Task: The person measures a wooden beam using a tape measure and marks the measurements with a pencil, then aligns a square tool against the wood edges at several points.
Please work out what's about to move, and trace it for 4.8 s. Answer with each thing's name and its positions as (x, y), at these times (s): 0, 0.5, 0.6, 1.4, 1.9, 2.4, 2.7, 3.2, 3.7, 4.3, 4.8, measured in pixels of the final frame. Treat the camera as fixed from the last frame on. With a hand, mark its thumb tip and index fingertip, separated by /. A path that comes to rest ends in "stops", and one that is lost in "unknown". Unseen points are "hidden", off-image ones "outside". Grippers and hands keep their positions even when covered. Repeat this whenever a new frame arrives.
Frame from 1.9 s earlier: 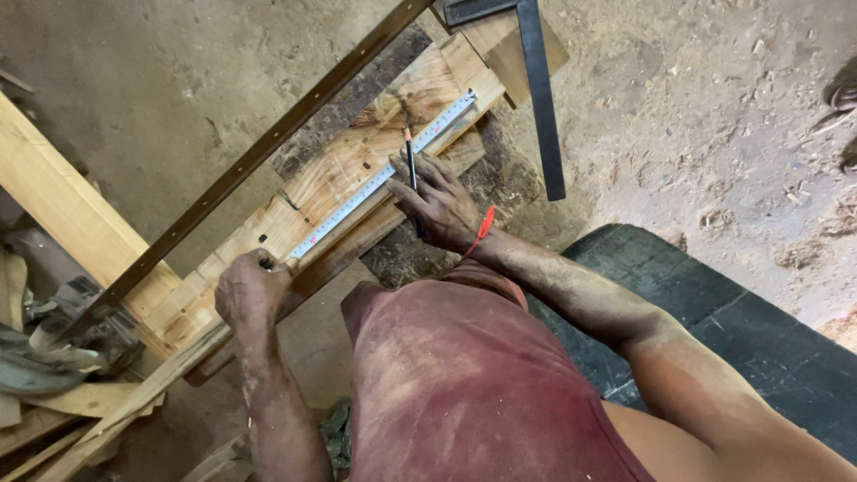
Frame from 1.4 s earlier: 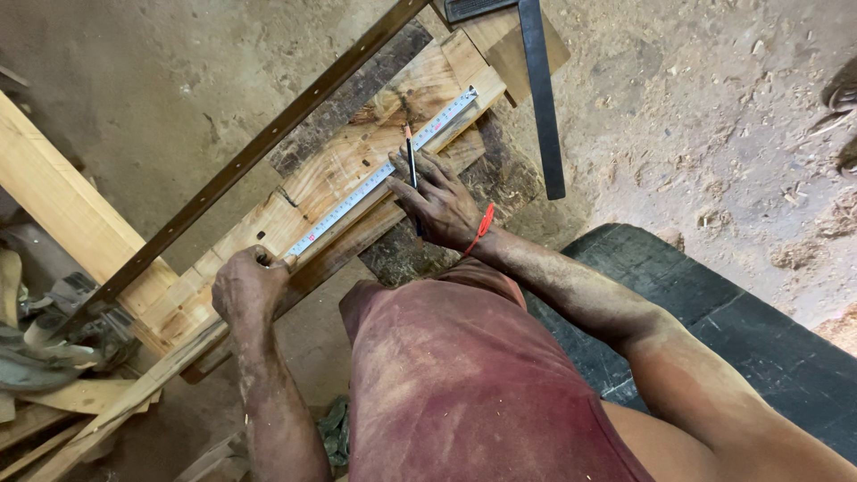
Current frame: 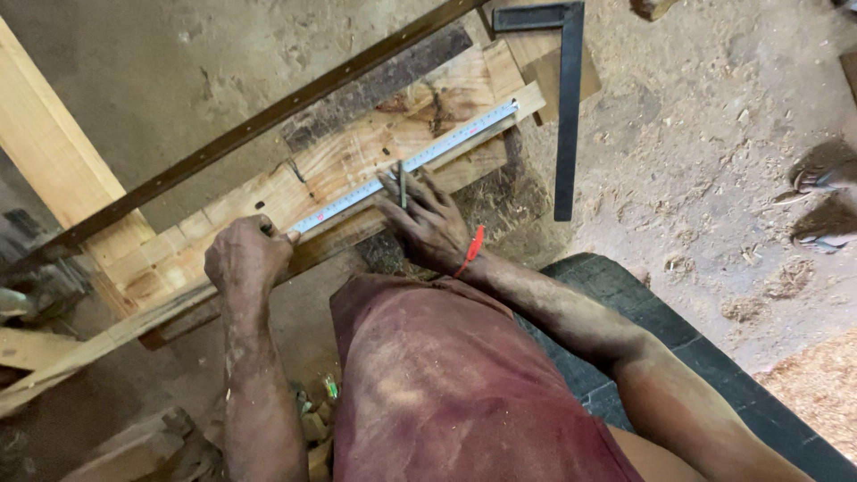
tape measure: (380, 183) (398, 179) (398, 177) (399, 172) (412, 180) (280, 248) (252, 255) (241, 256) stops
dark blue pencil: (402, 187) (343, 208) (342, 205) (345, 204) (394, 210) (403, 189) (403, 190) (387, 200) (390, 198) stops
left hand: (294, 235)/(272, 238) (296, 239)/(282, 231) (294, 240)/(283, 230) (301, 232)/(282, 232) (328, 217)/(323, 216) (162, 318)/(152, 319) (141, 325)/(120, 319) (143, 323)/(118, 315) (141, 324)/(114, 317) (146, 320)/(122, 314) (147, 322)/(120, 313)
right hand: (390, 223)/(381, 197) (357, 247)/(330, 216) (357, 246)/(331, 215) (355, 234)/(331, 208) (378, 219)/(365, 204) (396, 214)/(384, 191) (400, 215)/(383, 186) (379, 219)/(363, 186) (383, 215)/(366, 183) (386, 209)/(364, 177) (383, 209)/(360, 174)

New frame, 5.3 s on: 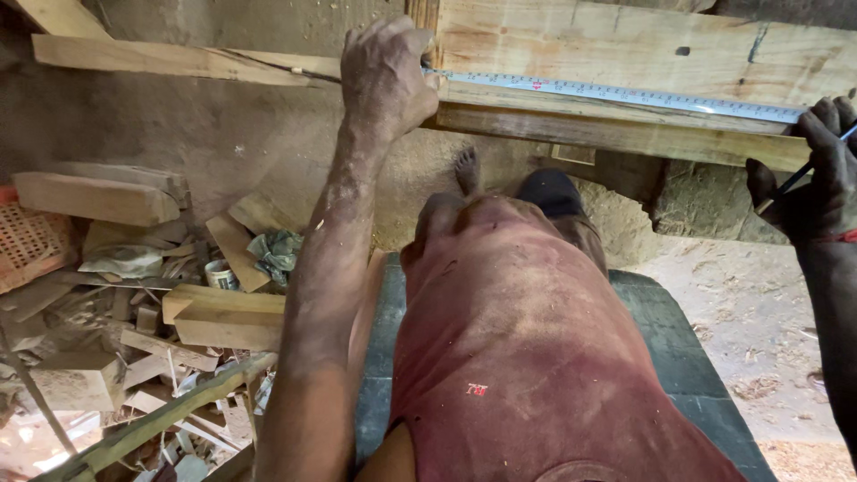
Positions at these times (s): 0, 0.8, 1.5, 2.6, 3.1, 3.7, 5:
dark blue pencil: (811, 166) (804, 161) (814, 160) (811, 165) (809, 168) (798, 153) (805, 152)
right hand: (755, 165)/(799, 122) (748, 164)/(790, 128) (751, 165)/(794, 128) (754, 164)/(795, 126) (749, 168)/(791, 132) (747, 164)/(778, 134) (747, 166)/(779, 140)

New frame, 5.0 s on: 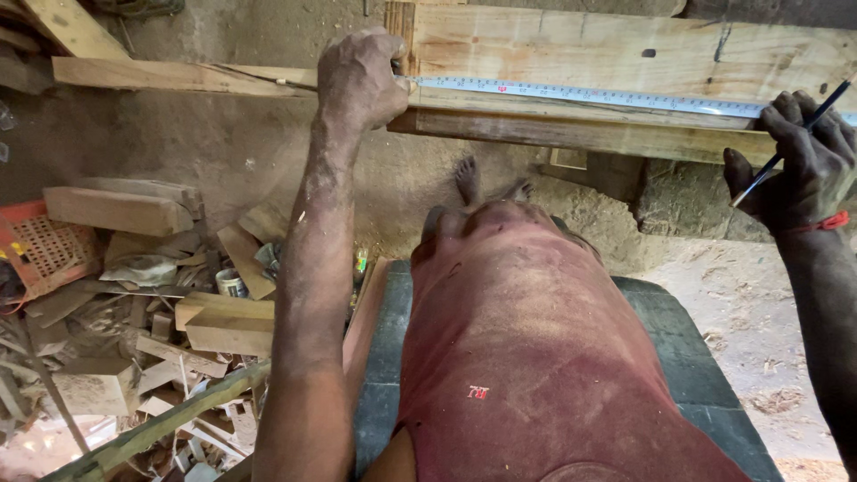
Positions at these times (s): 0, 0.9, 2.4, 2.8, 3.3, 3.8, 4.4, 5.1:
tape measure: (589, 96) (588, 96) (704, 115) (706, 116) (679, 120) (660, 111) (626, 100) (645, 99)
dark blue pencil: (795, 139) (794, 141) (797, 154) (796, 150) (800, 159) (827, 152) (823, 144) (818, 141)
left hand: (402, 82)/(401, 48) (400, 86)/(399, 53) (419, 94)/(408, 73) (417, 98)/(407, 75) (426, 95)/(420, 67) (422, 92)/(424, 64) (420, 87)/(423, 63) (417, 79)/(413, 59)
right hand: (738, 157)/(768, 128) (743, 158)/(769, 131) (745, 159)/(785, 123) (747, 161)/(788, 121) (745, 168)/(783, 137) (763, 160)/(798, 134) (767, 159)/(796, 133) (769, 150)/(789, 131)

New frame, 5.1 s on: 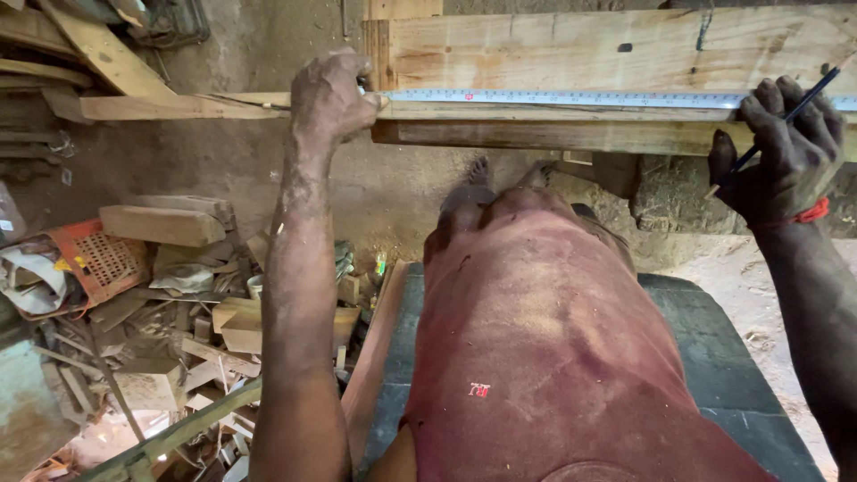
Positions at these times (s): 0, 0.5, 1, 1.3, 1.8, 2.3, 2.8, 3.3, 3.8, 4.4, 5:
dark blue pencil: (779, 127) (767, 124) stops
left hand: (370, 98)/(365, 79) (375, 95)/(358, 82) (390, 99)/(356, 82) (391, 98)/(359, 82) (374, 85)/(356, 82) (381, 87)/(358, 80) (382, 85)/(358, 82) (391, 98)/(359, 84) (349, 100)/(338, 96) (355, 100)/(336, 92) (363, 102)/(337, 98)

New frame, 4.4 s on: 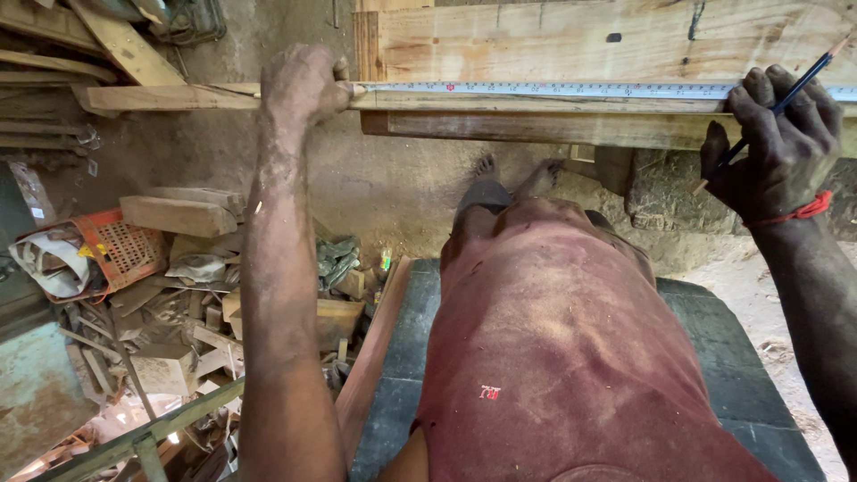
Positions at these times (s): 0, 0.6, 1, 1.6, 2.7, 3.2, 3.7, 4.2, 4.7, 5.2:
dark blue pencil: (771, 115) (771, 118) (777, 119) (787, 115) (806, 94) (806, 97) (800, 92) (804, 82) stops
left hand: (353, 91)/(334, 83) (360, 93)/(334, 88) (362, 92)/(342, 85) (364, 97)/(339, 91) (361, 98)/(342, 86) (366, 100)/(339, 90) stops
right hand: (734, 136)/(741, 113) (733, 138)/(742, 113) (729, 130)/(742, 110) (729, 124)/(742, 111) (771, 114)/(752, 118) (771, 112)/(756, 115) (770, 109)/(759, 111) (765, 105)/(759, 104) (771, 106)/(760, 103) (760, 113)/(756, 108)

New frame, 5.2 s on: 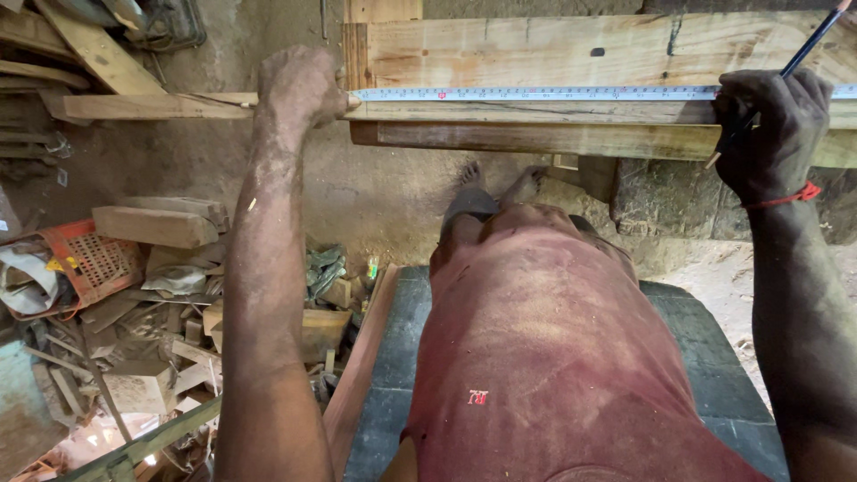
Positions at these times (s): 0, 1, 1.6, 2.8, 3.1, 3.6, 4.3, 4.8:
tape measure: (573, 94) (563, 87) (624, 107) (630, 102) (619, 100) (622, 100) (630, 104) (629, 104)
dark blue pencil: (779, 80) (779, 78) (796, 58) (778, 96) (768, 93) (770, 95) (813, 97) (802, 117)
left hand: (357, 107)/(324, 94) (345, 101)/(321, 88) (317, 102)/(306, 103) (332, 103)/(317, 99) (330, 111)/(303, 106) (316, 93)/(304, 105) (324, 98)/(299, 97) (325, 101)/(307, 88)
right hand: (736, 112)/(732, 107) (735, 109)/(738, 101) (731, 96)/(740, 80) (738, 95)/(745, 88) (723, 99)/(734, 91) (720, 101)/(736, 90) (809, 87)/(765, 67) (734, 105)/(745, 109)

